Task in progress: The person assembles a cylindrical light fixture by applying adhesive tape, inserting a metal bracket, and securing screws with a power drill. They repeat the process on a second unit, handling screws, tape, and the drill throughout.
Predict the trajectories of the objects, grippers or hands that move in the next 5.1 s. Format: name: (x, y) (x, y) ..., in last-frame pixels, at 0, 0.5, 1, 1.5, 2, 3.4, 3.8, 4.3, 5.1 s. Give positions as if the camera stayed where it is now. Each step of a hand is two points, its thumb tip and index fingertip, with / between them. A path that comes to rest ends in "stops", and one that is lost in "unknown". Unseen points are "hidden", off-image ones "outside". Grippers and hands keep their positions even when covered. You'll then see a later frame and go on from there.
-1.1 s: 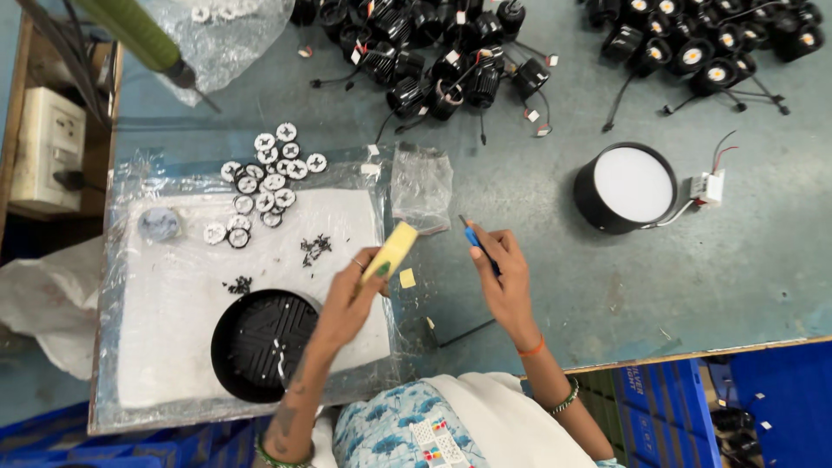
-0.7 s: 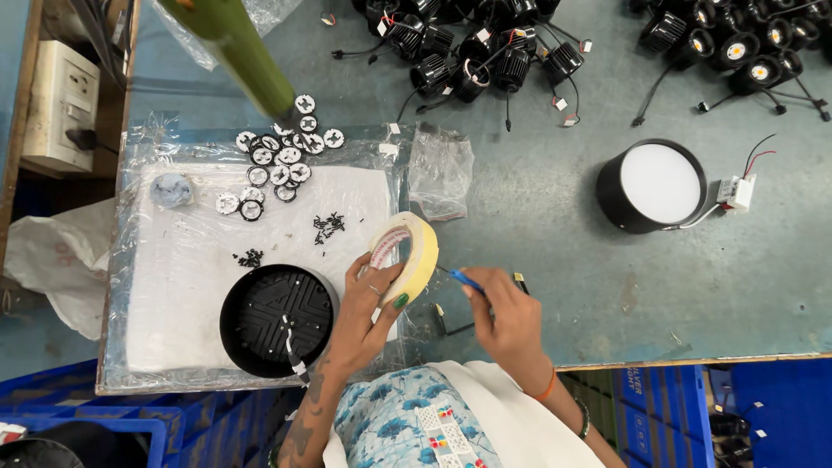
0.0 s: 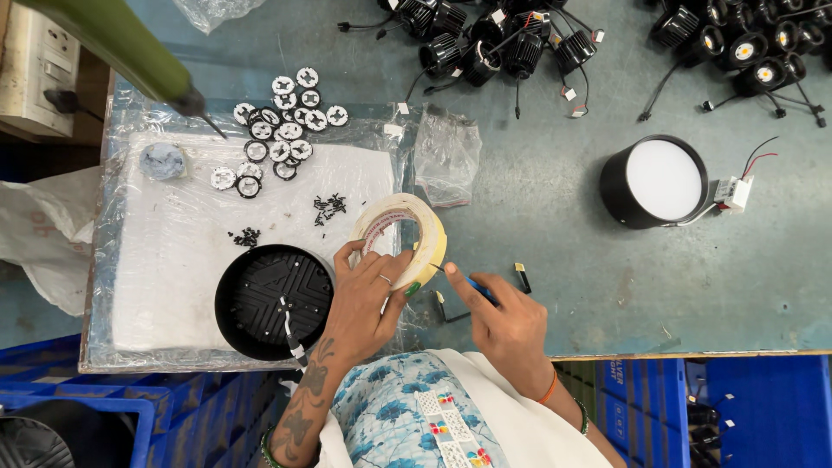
roll of yellow tape: (400, 243) (402, 242) (395, 241) (385, 232) (415, 248) (397, 244) (393, 243) (385, 244) (350, 227)
blue utility knife: (473, 286) (474, 285) (467, 281) (493, 253) (477, 267) (465, 276) (460, 280) (452, 281) (467, 224)
left hand: (402, 289)/(410, 251) (409, 286)/(414, 249) (407, 283)/(407, 250) (370, 266)/(372, 234) (429, 305)/(421, 268) (391, 271)/(394, 262) (402, 279)/(395, 263) (405, 278)/(389, 266) (313, 248)/(330, 265)
right hand: (479, 294)/(451, 266) (480, 293)/(451, 265) (475, 292)/(446, 262) (484, 262)/(482, 236) (444, 267)/(448, 233) (471, 286)/(441, 255) (465, 289)/(433, 260) (459, 291)/(427, 262) (477, 238)/(466, 207)

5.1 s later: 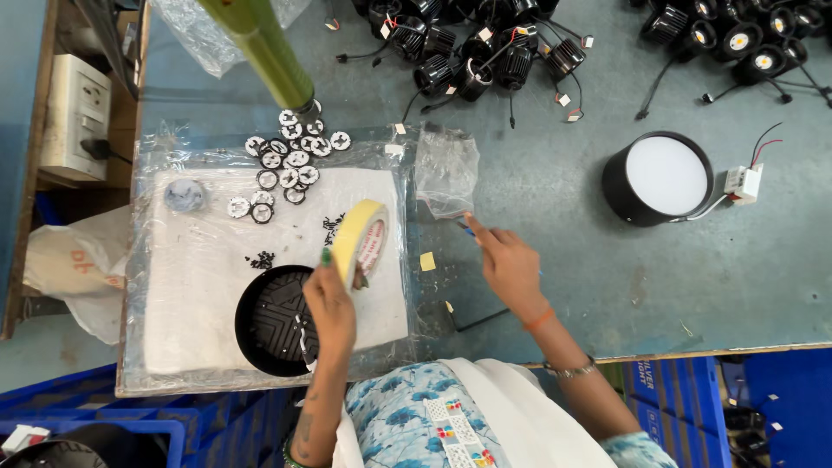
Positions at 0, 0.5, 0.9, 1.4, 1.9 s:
roll of yellow tape: (360, 244) (381, 259) (415, 237) (403, 241) (403, 241)
left hand: (326, 267)/(344, 282) (367, 274)/(372, 277) (448, 280)/(446, 249) (459, 295)/(471, 290) (456, 304)/(469, 302)
right hand: (484, 246)/(470, 217) (544, 245)/(538, 195) (539, 271)/(546, 199) (490, 301)/(520, 211) (494, 306)/(527, 220)

